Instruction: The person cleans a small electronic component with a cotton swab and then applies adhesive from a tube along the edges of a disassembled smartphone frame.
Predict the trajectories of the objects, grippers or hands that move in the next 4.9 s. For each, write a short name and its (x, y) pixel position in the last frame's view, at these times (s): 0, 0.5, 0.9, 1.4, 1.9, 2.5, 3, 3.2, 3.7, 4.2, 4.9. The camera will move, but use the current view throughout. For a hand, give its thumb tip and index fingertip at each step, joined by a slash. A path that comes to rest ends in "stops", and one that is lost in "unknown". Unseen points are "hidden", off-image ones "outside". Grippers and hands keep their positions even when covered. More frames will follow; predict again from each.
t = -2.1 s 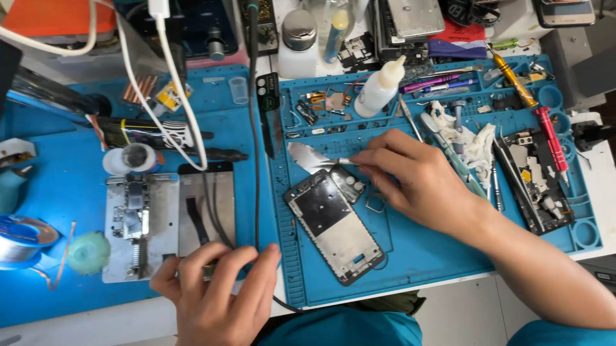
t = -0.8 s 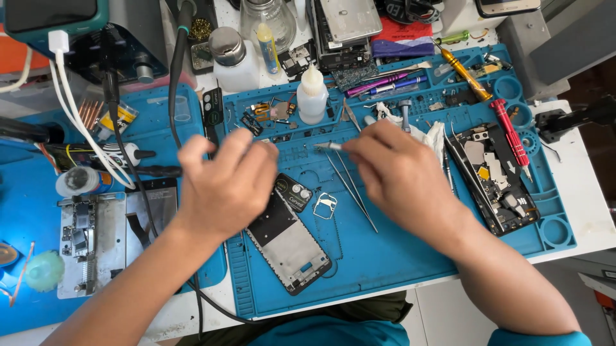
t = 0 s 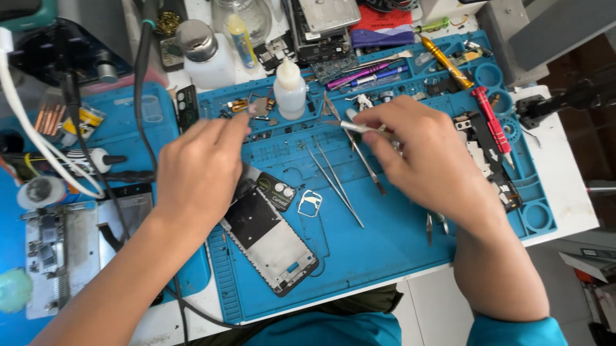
white-handled craft knife: (364, 129) (336, 187) (296, 208) (273, 193) (278, 203) (269, 196) (258, 190) stops
flat metal scalpel: (359, 151) (359, 151) (359, 151) (359, 151) (338, 123) (286, 158) (248, 186) (245, 191) (244, 190) (244, 191) (247, 187)
left hand: (223, 140)/(243, 118) (234, 143)/(214, 190) (306, 191)/(317, 166) (273, 204)/(294, 184) (275, 217)/(298, 202) (270, 206)/(289, 199) (266, 203)/(278, 193) (269, 202)/(280, 193) (269, 203)/(281, 184) (267, 203)/(284, 201) (270, 206)/(283, 209)
right hand: (371, 133)/(357, 123) (334, 174)/(333, 164) (312, 193)/(314, 183) (375, 131)/(384, 131) (363, 157)/(365, 154) (321, 168)/(302, 152) (286, 188)/(270, 179) (283, 196)/(269, 184) stops

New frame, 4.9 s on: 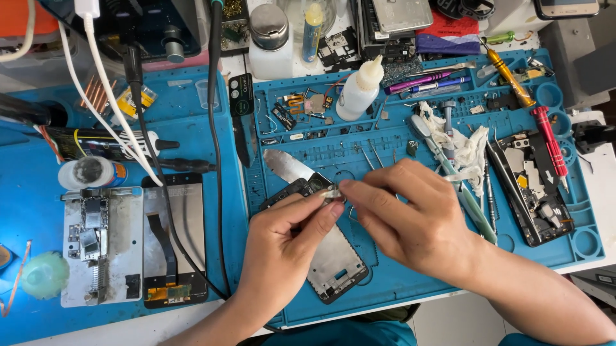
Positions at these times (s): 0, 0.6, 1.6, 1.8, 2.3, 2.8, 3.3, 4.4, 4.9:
white-handled craft knife: (328, 195) (330, 198) (323, 194) (321, 195) (320, 197) (320, 203) (317, 200) (321, 201) (322, 203)
flat metal scalpel: (338, 192) (347, 184) (350, 181) (340, 193) (340, 192) (355, 176) (367, 156) (351, 176) (355, 164)
left hand: (338, 211)/(347, 214) (339, 214)/(344, 191) (333, 209)/(333, 182) (331, 209)/(331, 178) (332, 209)/(329, 175) (336, 213)/(330, 181) (327, 206)/(327, 176) (331, 213)/(329, 192) (333, 214)/(332, 194)
right hand: (360, 203)/(346, 186) (362, 190)/(356, 178) (359, 191)/(353, 176) (353, 207)/(342, 191) (355, 204)/(344, 188) (367, 191)/(359, 174) (376, 171)/(371, 154) (365, 190)/(360, 178) (367, 177)/(364, 165)

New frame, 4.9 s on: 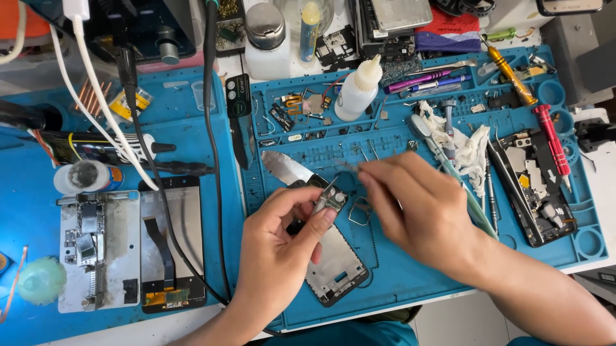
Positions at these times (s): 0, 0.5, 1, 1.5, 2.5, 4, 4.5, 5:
white-handled craft knife: (320, 205) (317, 204) (318, 204) (317, 203) (281, 224) (305, 193) (334, 201) (333, 197)
flat metal scalpel: (352, 167) (351, 162) (346, 169) (330, 197) (335, 188) (473, 110) (465, 114) (609, 61)
crumpled white tissue: (465, 147) (465, 147) (465, 147) (465, 147) (465, 147) (466, 135) (471, 150) (528, 111)
left hand: (331, 216)/(330, 196) (330, 216)/(328, 197) (330, 216)/(328, 195) (330, 215)/(327, 193) (322, 207)/(319, 198) (350, 179)/(349, 154) (381, 190)/(377, 164) (379, 191)/(378, 164)
right hand: (365, 179)/(362, 167) (365, 174)/(362, 162) (362, 182)/(355, 173) (345, 210)/(340, 196) (349, 203)/(347, 183) (457, 126)/(499, 141) (477, 160)/(497, 149) (534, 106)/(598, 108)

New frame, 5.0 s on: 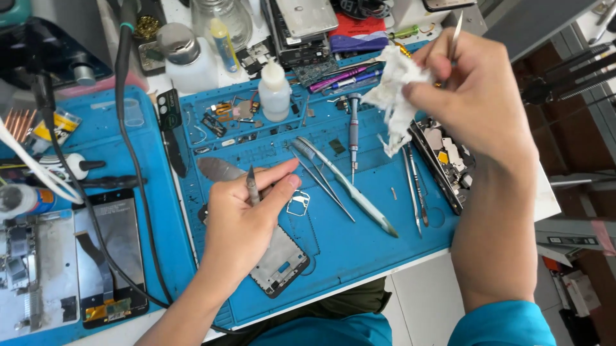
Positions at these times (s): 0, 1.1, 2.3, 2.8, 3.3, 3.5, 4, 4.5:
white-handled craft knife: (254, 192) (247, 210) (245, 206) (245, 226) (187, 212) (185, 210) (217, 216) (253, 217)
flat metal scalpel: (453, 46) (339, 174) (346, 166) (381, 179) (305, 166) (308, 167) (346, 135) (386, 69)
crumpled white tissue: (397, 94) (282, 175) (291, 184) (308, 194) (316, 186) (319, 187) (353, 152) (373, 134)
pale green toothbrush: (348, 187) (348, 187) (348, 187) (348, 187) (297, 155) (299, 155) (375, 189) (352, 117)
silver tweezers: (322, 183) (322, 183) (322, 183) (322, 183) (322, 183) (296, 183) (341, 135) (335, 123)
left hand: (294, 181)/(296, 158) (305, 193)/(294, 185) (293, 190)/(294, 184) (299, 209)/(311, 208) (227, 181)/(207, 219) (217, 176)/(206, 206) (243, 181)/(240, 181) (252, 190)/(269, 189)
right hand: (414, 91)/(452, 85) (295, 172)/(335, 190) (300, 182)/(344, 187) (319, 176)/(374, 195) (293, 230)/(320, 180) (308, 215)/(324, 178) (355, 166)/(357, 149) (359, 90)/(397, 99)

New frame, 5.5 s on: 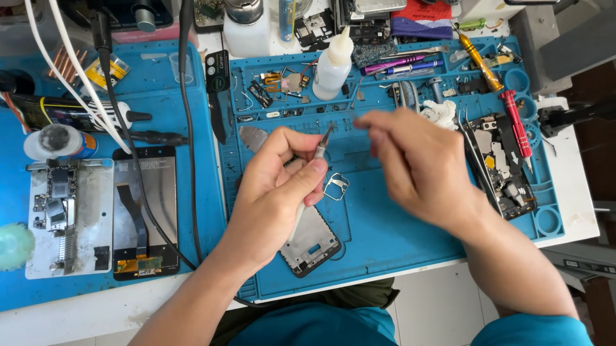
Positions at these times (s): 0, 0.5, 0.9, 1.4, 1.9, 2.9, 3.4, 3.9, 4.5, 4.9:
white-handled craft knife: (310, 178) (295, 175) (294, 161) (326, 141) (317, 136) (318, 139) (313, 139) (326, 143) stops
flat metal scalpel: (358, 119) (372, 129) (367, 126) stops
black and white adhesive tube: (73, 114) (73, 114) (73, 114) (73, 114) (73, 114) (34, 100) outside (340, 208) (306, 198) (302, 220)
small black tube cap: (140, 116) (140, 116) (140, 116) (140, 116) (140, 116) outside outside (147, 133) (304, 135) (277, 177)
left hand: (324, 164)/(323, 157) (300, 165)/(301, 145) (286, 162)/(280, 140) (249, 278)/(286, 292) (87, 308)/(45, 294) outside outside (298, 259)/(281, 236) (303, 244)/(302, 237) (325, 277)/(298, 227)
right hand: (379, 133)/(361, 123) (372, 136)/(375, 125) (325, 204)/(310, 156) (339, 162)/(341, 151) (327, 178)/(318, 170) (326, 184)/(317, 170) (324, 184)/(314, 171) (331, 263)/(318, 242) (313, 244)/(329, 242) (329, 248)/(360, 238)

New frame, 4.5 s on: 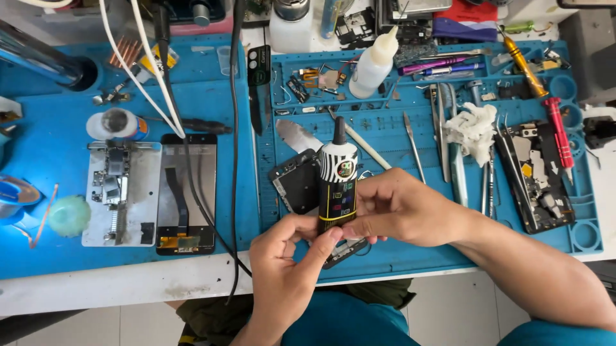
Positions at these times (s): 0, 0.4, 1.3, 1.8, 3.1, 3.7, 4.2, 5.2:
black and white adhesive tube: (338, 190) (333, 211) (376, 196) (398, 182) (390, 156) (438, 108) (426, 116) (431, 111)
small black tube cap: (340, 130) (312, 168) (310, 242) (320, 206) (329, 200) (333, 164) (336, 130) (336, 130)
left hand: (335, 233)/(333, 227) (356, 265)/(330, 217) (321, 246)/(321, 241) (326, 215)/(323, 204) (326, 204)/(331, 204) (321, 148)/(313, 147) (368, 167)/(364, 149) (326, 158)/(326, 163)
right hand: (344, 234)/(359, 234) (359, 239)/(391, 232) (414, 194)/(377, 170) (424, 203)/(410, 146) (421, 149)/(400, 98) (474, 85)/(460, 65) (461, 90)/(444, 93) (471, 97)/(456, 85)

